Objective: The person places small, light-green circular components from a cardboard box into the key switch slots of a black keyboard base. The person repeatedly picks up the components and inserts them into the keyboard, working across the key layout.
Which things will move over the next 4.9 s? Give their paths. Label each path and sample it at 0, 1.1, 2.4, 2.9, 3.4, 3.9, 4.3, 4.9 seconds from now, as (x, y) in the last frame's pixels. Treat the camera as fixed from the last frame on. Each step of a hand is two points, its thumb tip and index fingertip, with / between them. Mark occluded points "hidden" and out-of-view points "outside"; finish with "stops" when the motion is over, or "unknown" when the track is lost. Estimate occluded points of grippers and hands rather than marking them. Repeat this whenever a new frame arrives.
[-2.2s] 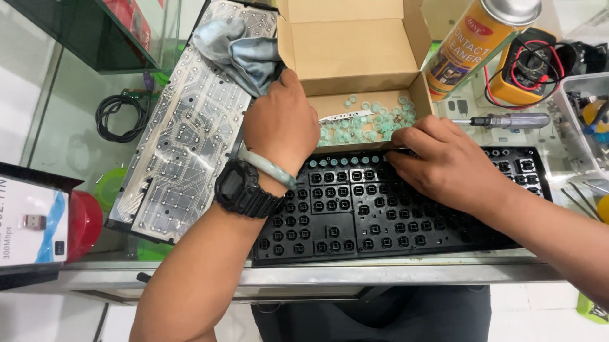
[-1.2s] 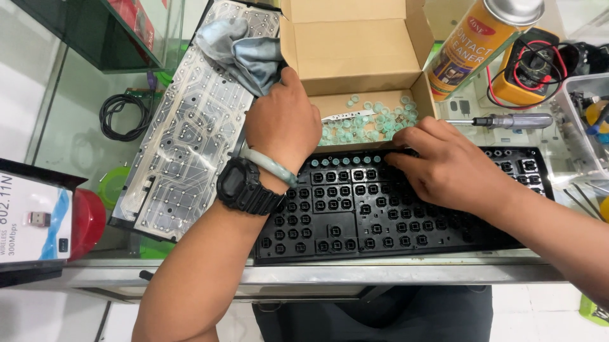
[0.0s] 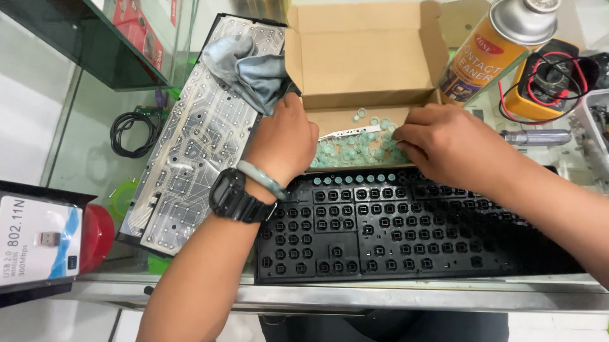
light-green rubber dome: hidden hidden hidden hidden (426, 148) (413, 172) (405, 173) (405, 173)
left hand: (306, 122)/(296, 118) (303, 116)/(283, 86) (306, 116)/(286, 82) (305, 118)/(286, 80) (306, 117)/(293, 91) (301, 120)/(283, 96) (361, 163)/(364, 150) (359, 159)/(356, 164)
right hand: (402, 142)/(398, 141) (433, 147)/(415, 144) (383, 142)/(399, 147) (386, 142)/(387, 140) (428, 147)/(431, 145) (417, 175)/(414, 175) (409, 172)/(409, 170) (409, 173)/(406, 173)

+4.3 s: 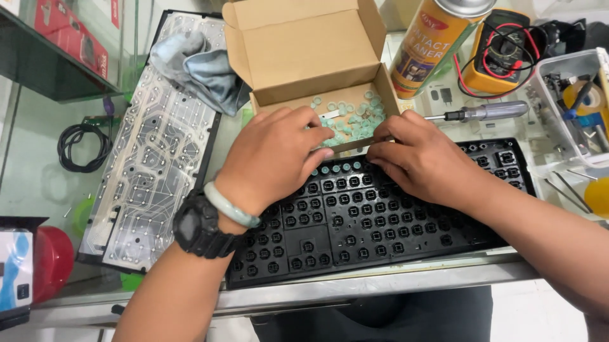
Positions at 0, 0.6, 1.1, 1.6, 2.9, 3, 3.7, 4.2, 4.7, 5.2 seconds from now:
open cardboard box: (314, 84) (314, 84) (314, 84) (314, 84) (316, 85) (318, 83) (300, 76) (303, 82) stops
left hand: (323, 153)/(326, 139) (321, 150)/(319, 155) (321, 150)/(319, 156) (322, 150)/(320, 156) (280, 111)/(261, 100) (303, 113)/(294, 100) (328, 132)/(342, 125) (322, 144)/(325, 145) (318, 142)/(329, 136) (340, 117)/(340, 99)
right hand: (373, 157)/(373, 156) (373, 158)/(370, 159) (375, 155)/(375, 156) (373, 155)/(379, 158) (394, 142)/(385, 139) (396, 147)/(387, 143) (387, 156)/(381, 144) (385, 158)/(376, 148) (385, 154)/(378, 147) (385, 147)/(377, 139)

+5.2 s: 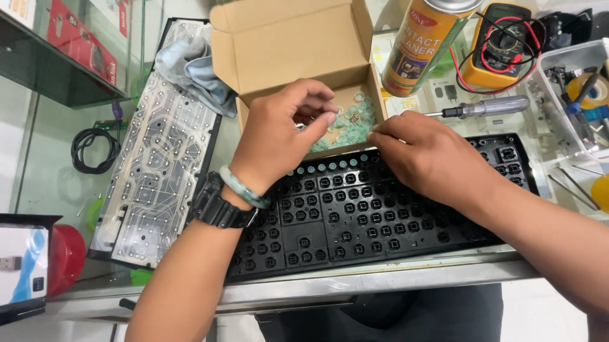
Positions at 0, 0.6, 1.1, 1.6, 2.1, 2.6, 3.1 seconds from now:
light-green rubber dome: (364, 157) (366, 137) (371, 148) (378, 152) (362, 157) stops
light-green rubber dome: (336, 113) (363, 137) (368, 146) (310, 101) (239, 65) (249, 69) (253, 70)
left hand: (334, 116)/(333, 98) (362, 138)/(354, 115) (364, 149)/(355, 134) (302, 102)/(296, 93) (230, 65)/(207, 53) (241, 68)/(218, 59) (247, 70)/(223, 59)
right hand: (381, 144)/(372, 137) (367, 152)/(375, 140) (376, 154)/(375, 151) (381, 154)/(383, 149) (365, 164)/(370, 159) stops

